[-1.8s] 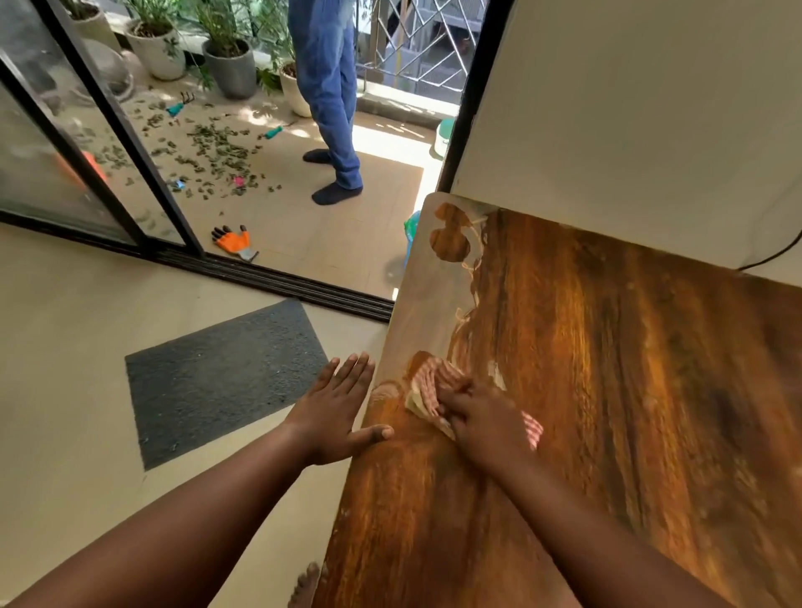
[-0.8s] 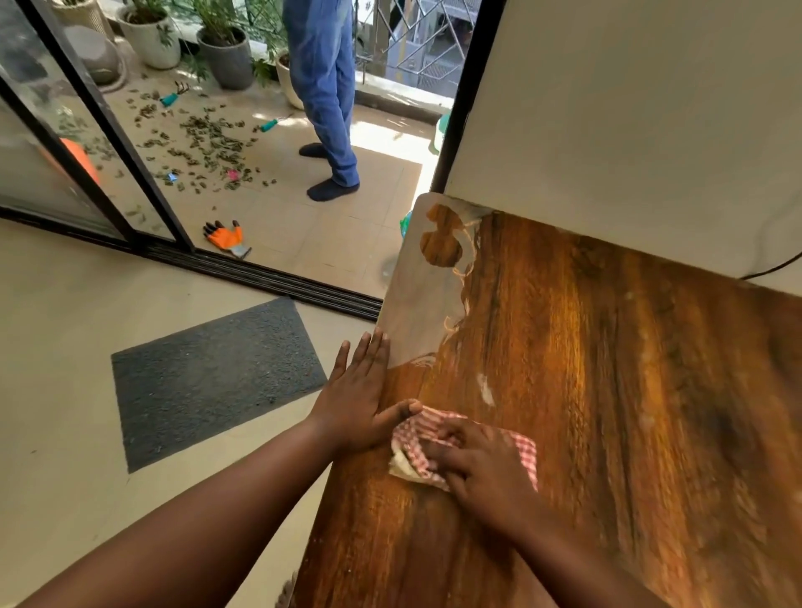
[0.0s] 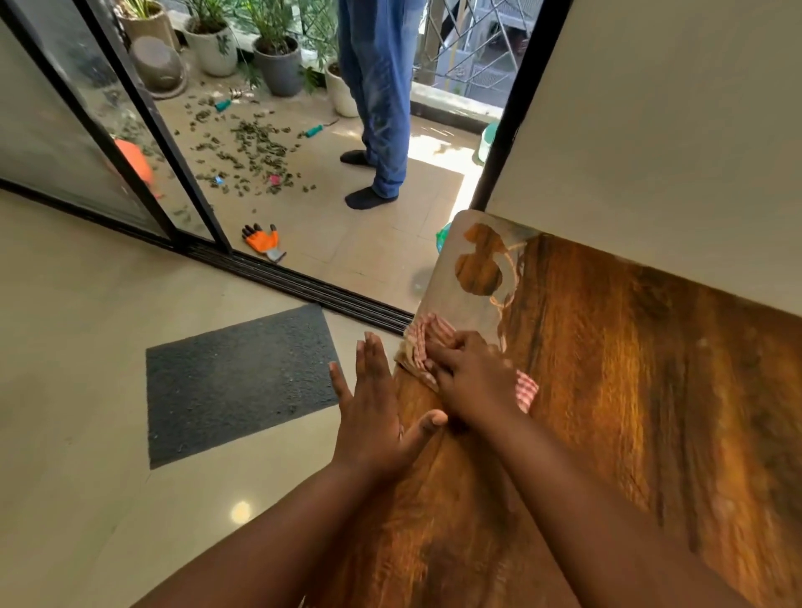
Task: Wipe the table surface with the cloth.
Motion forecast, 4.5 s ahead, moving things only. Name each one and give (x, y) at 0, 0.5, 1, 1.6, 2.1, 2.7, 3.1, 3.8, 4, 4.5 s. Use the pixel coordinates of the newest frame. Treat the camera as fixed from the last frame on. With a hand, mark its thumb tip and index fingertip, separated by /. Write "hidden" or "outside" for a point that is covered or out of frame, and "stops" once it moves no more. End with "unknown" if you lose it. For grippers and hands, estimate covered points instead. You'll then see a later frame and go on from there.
red and white checkered cloth: (454, 361) (483, 329) (557, 429) (512, 333) (525, 279) (472, 241) (497, 227) (503, 238) (483, 225) (470, 251)
left hand: (442, 409)/(379, 337) (452, 406)/(393, 335) (452, 408)/(395, 336) (469, 364)/(419, 299) (490, 302)/(430, 250) (492, 303)/(427, 246) (491, 303)/(427, 247) (491, 302)/(428, 248) (490, 303)/(430, 248) (489, 304)/(435, 246)
right hand: (431, 359)/(422, 337) (465, 327)/(455, 307) (541, 431)/(526, 405) (495, 329)/(490, 305) (505, 275)/(501, 258) (451, 244)/(442, 231) (483, 223)/(479, 210) (489, 225)/(495, 212) (470, 222)/(464, 200) (452, 248)/(450, 224)

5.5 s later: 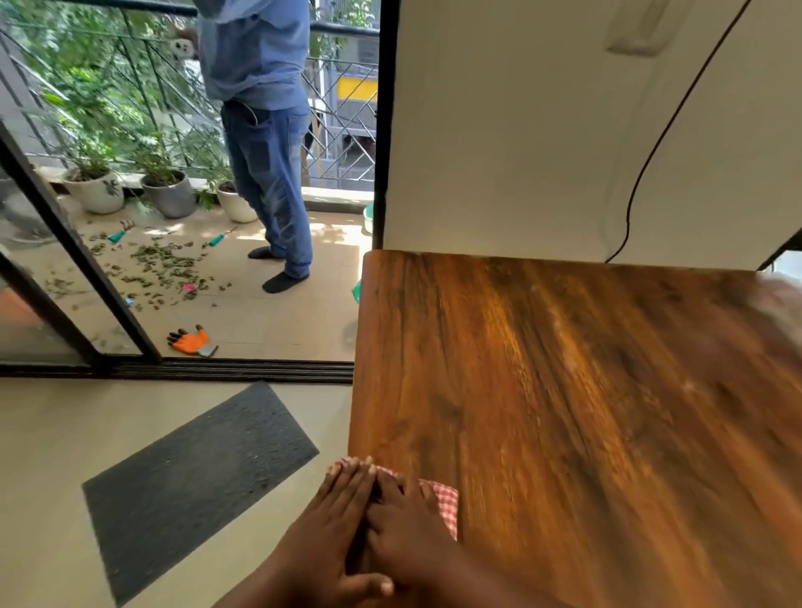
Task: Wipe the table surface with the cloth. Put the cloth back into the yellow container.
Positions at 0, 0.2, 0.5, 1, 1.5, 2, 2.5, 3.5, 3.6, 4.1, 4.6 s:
red and white checkered cloth: (414, 495) (418, 550) outside outside outside outside outside outside outside outside outside
left hand: (394, 581)/(372, 469) outside/(368, 533) outside outside outside outside outside outside outside outside outside
right hand: (361, 520)/(353, 496) (364, 587)/(355, 550) outside outside/(486, 597) outside/(499, 598) outside outside outside outside outside outside

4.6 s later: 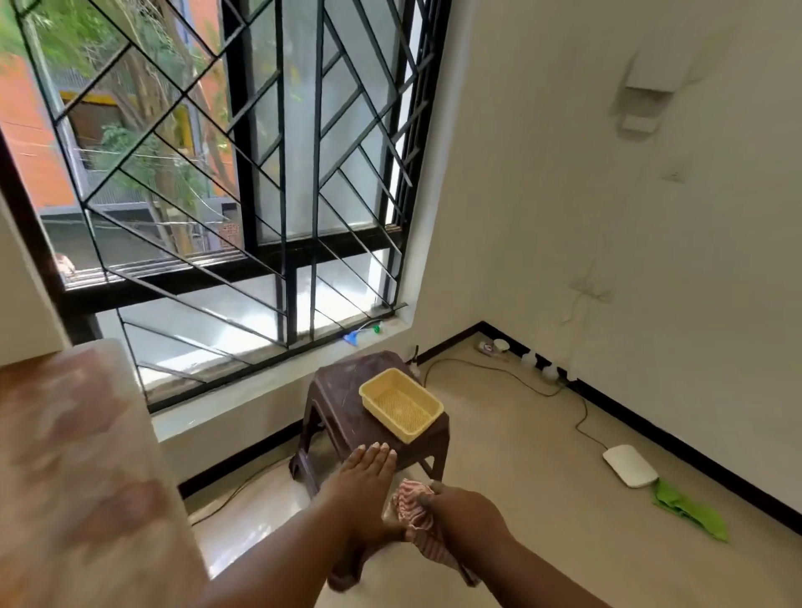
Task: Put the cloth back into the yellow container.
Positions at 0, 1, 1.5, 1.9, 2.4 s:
red and white checkered cloth: (420, 516) (417, 384) (416, 380) (397, 385) (400, 398)
left hand: (413, 518)/(397, 439) (419, 385)/(392, 352) (414, 386)/(385, 358) (399, 387)/(372, 359) (402, 399)/(375, 374)
right hand: (424, 519)/(413, 491) (415, 369)/(400, 366) (411, 367)/(399, 366) (393, 372)/(383, 368) (401, 383)/(398, 379)

